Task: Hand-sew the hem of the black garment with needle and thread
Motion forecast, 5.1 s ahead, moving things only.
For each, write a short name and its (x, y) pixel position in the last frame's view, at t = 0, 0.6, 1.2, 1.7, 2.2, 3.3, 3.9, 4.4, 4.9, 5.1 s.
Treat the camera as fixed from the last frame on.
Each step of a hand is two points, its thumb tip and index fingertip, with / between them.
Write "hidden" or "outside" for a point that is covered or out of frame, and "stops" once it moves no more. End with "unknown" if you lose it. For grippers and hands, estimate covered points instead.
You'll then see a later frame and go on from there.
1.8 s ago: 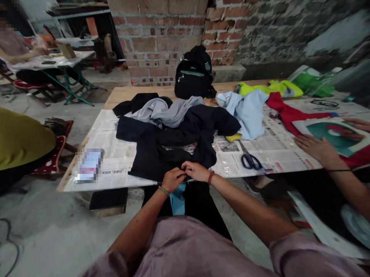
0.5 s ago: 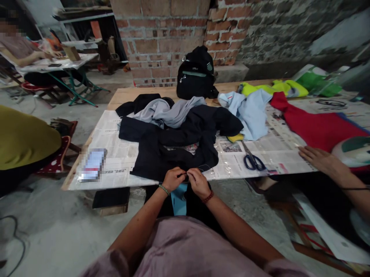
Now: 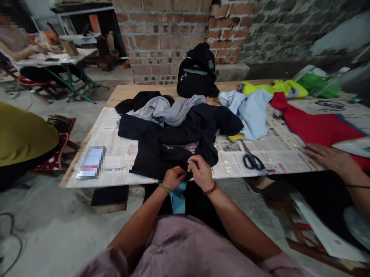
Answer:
sewing needle with white thread: (188, 162) (181, 165) (220, 137) (252, 126) (274, 123) (203, 173) (186, 178) (187, 179) (186, 177) (186, 175)
right hand: (192, 163)/(190, 162) (192, 163)/(188, 163) (224, 146)/(218, 143) (255, 132)/(248, 129) (279, 127)/(273, 123) (209, 175)/(204, 172) (188, 183)/(185, 183) (188, 182)/(184, 182) (186, 178)/(184, 181) (186, 176)/(186, 181)

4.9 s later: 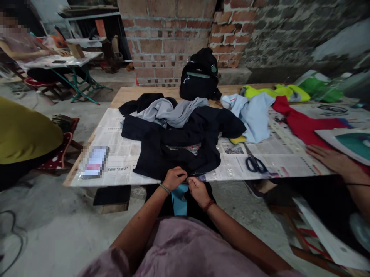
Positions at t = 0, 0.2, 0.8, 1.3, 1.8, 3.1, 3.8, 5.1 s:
sewing needle with white thread: (188, 178) (188, 176) (189, 176) (201, 171) (187, 170) (190, 155) (206, 143) (257, 115)
right hand: (188, 179)/(185, 182) (188, 177)/(187, 182) (188, 176)/(189, 179) (203, 171)/(201, 173) (188, 170)/(186, 172) (190, 160)/(190, 156) (210, 150)/(203, 149) (260, 119)/(255, 115)

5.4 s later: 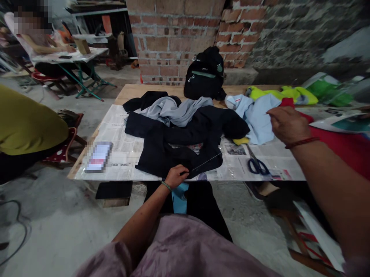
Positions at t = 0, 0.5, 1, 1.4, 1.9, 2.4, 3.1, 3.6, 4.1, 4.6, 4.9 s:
sewing needle with white thread: (267, 112) (197, 157) (199, 160) (198, 160) (198, 160) (189, 160) (187, 168) (187, 169) (187, 169) (185, 168) (184, 168)
left hand: (188, 173)/(190, 172) (189, 173)/(190, 173) (179, 172)/(180, 172) (180, 175)/(181, 174) (181, 178)/(183, 178) (182, 174)/(184, 174) stops
right hand: (272, 116)/(266, 112) (201, 159)/(198, 157) (201, 161)/(198, 159) (201, 161)/(198, 160) (201, 162)/(198, 160) (192, 163)/(187, 161) (190, 168)/(185, 170) (190, 170)/(185, 173) (192, 171)/(186, 173) (188, 168)/(185, 172) (187, 167)/(183, 169)

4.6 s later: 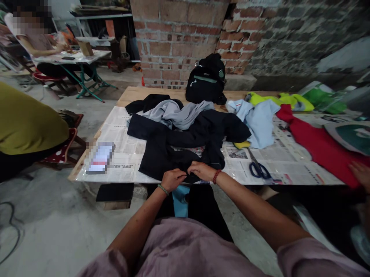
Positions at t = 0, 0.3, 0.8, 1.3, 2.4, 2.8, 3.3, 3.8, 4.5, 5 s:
right hand: (191, 171)/(188, 175) (190, 170)/(185, 171) (186, 168)/(187, 169) (186, 168)/(188, 171) (186, 167)/(189, 171) (184, 168)/(189, 172) (184, 172)/(188, 176) (185, 174)/(189, 176) (189, 179)/(186, 178) (189, 175)/(189, 175)

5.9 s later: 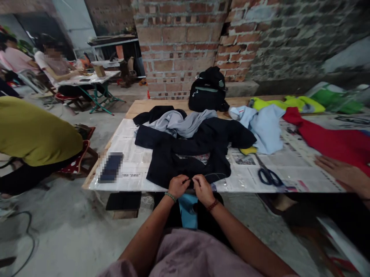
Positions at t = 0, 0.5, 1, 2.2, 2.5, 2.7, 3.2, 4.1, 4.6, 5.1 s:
sewing needle with white thread: (193, 179) (196, 175) (194, 171) (233, 158) (246, 156) (255, 154) (271, 157) (204, 191) (191, 187) (192, 187)
right hand: (195, 180)/(192, 180) (197, 173)/(196, 173) (197, 171)/(197, 171) (235, 165)/(230, 162) (247, 161)/(243, 158) (255, 160)/(251, 157) (273, 162)/(268, 158) (208, 195)/(204, 194) (193, 191)/(191, 194) (193, 190)/(191, 192)

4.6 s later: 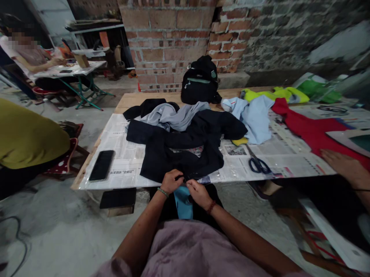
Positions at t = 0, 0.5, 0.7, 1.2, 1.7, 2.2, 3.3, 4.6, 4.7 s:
sewing needle with white thread: (186, 181) (186, 180) (186, 179) (185, 177) (186, 176) (195, 158) (187, 172) stops
right hand: (188, 184)/(186, 187) (188, 183)/(186, 186) (188, 182)/(186, 185) (186, 179)/(184, 181) (186, 177)/(184, 179) (198, 164)/(193, 159) (188, 173)/(186, 173) (191, 169)/(190, 170) (189, 170)/(189, 169)

